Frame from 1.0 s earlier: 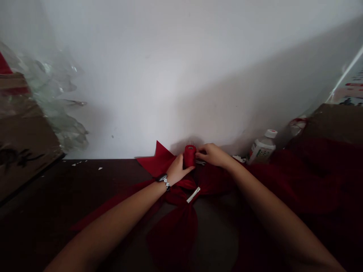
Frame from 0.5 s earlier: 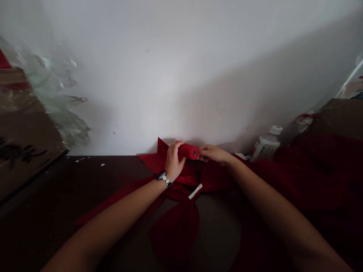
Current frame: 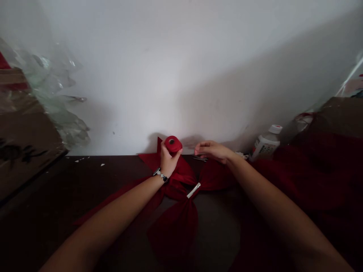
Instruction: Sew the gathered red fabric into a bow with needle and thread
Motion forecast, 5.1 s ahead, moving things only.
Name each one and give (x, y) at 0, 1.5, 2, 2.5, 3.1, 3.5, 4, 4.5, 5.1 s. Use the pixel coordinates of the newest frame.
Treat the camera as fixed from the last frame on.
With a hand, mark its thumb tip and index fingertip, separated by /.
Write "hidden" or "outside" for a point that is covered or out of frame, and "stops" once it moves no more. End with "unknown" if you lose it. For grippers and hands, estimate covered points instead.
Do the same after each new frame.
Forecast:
red thread spool: (172, 145) (192, 152) stops
red fabric bow with metal clip: (190, 191) (190, 191) (190, 191) (196, 179) (172, 157) (169, 154) (173, 154) (175, 158) (180, 171)
needle with red thread: hidden (331, 86) (348, 85) outside hidden hidden hidden (195, 149) (197, 154)
right hand: (196, 150)/(197, 151) (329, 87)/(331, 88) unknown

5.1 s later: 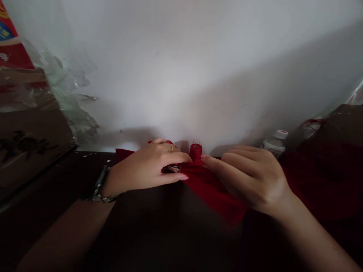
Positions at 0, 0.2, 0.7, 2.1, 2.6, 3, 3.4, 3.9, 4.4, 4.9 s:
red fabric bow with metal clip: (184, 169) (180, 171) (182, 183) (188, 177) (184, 187) (185, 171) (187, 167) (185, 148) (190, 140) (187, 129)
needle with red thread: (201, 154) (202, 156) (203, 162) hidden hidden hidden hidden hidden hidden hidden
left hand: (186, 177)/(190, 168) (182, 160)/(191, 167) (185, 191)/(186, 185) (188, 182)/(194, 175) (184, 197)/(191, 187) (185, 177)/(188, 171) (187, 177)/(185, 166) (176, 139)/(171, 138) (187, 158)/(189, 149) (176, 140)/(178, 118)
right hand: (215, 164)/(204, 165) (219, 158)/(215, 159) (208, 166)/(212, 174) (202, 171)/(206, 176) (202, 180)/(201, 180) (197, 180)/(197, 174) (194, 175)/(193, 175) (200, 150)/(197, 150) (200, 148)/(199, 148) (193, 153)/(193, 153)

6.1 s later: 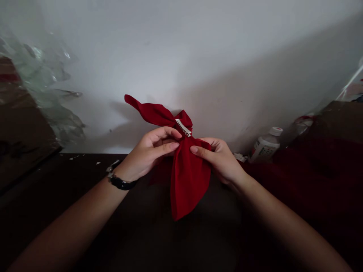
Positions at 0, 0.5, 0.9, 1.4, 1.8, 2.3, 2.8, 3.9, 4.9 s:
red fabric bow with metal clip: (183, 131) (181, 134) (182, 136) (180, 141) (177, 140) (175, 142) (172, 140) (170, 142) (175, 147)
left hand: (181, 145)/(181, 138) (173, 146)/(175, 139) (174, 156)/(182, 142) (179, 155)/(183, 142) (177, 147)/(181, 137) (176, 146)/(181, 136) (172, 141)/(181, 130) (179, 151)/(170, 136) (186, 154)/(176, 143)
right hand: (191, 148)/(189, 148) (191, 148)/(189, 148) (188, 151)/(186, 151) (186, 155)/(184, 154) (185, 153)/(188, 156) (183, 158)/(188, 165) (186, 157)/(186, 171) (193, 156)/(192, 160) (195, 164)/(197, 168)

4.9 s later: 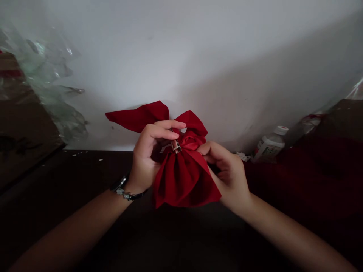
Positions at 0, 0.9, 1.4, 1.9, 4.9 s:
red fabric bow with metal clip: (177, 145) (181, 147) (185, 153) (184, 146) (179, 140)
left hand: (188, 152)/(178, 140) (187, 153)/(189, 142) (189, 159)/(193, 153) unknown
right hand: (197, 162)/(199, 166) (217, 161)/(219, 169) (215, 145)/(216, 152) (215, 156)/(215, 160) (197, 175)/(199, 178)

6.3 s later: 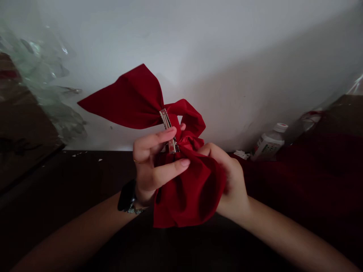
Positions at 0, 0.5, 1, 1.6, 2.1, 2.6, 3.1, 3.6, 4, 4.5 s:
red fabric bow with metal clip: (175, 139) (176, 141) (180, 144) (186, 145) (181, 146) (180, 146) (184, 156) (183, 159) (179, 149) (182, 155)
needle with red thread: hidden hidden hidden hidden hidden hidden hidden hidden (204, 134) (216, 135)
left hand: (189, 162)/(182, 151) (191, 164)/(195, 168) (193, 162)/(197, 170) unknown
right hand: (190, 181)/(204, 177) (190, 177)/(202, 175) (193, 174)/(204, 173) (196, 166)/(208, 169) (194, 162)/(199, 163) (193, 162)/(199, 163) (195, 166)/(192, 155) (199, 166)/(194, 167) (208, 141)/(199, 144) (215, 136)/(221, 142)

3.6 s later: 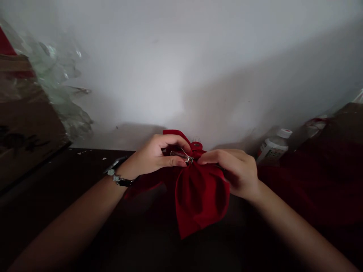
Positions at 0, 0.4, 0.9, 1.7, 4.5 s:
red fabric bow with metal clip: (189, 160) (184, 151) (187, 157) (194, 160) (195, 153)
needle with red thread: hidden (210, 137) (222, 138) hidden hidden
left hand: (190, 163)/(189, 154) (181, 148)/(183, 149) (183, 157)/(183, 158) (194, 166)/(190, 163) (194, 159)/(186, 155)
right hand: (205, 168)/(200, 169) (215, 143)/(205, 146) (221, 139)/(227, 145) (244, 127)/(244, 126) unknown

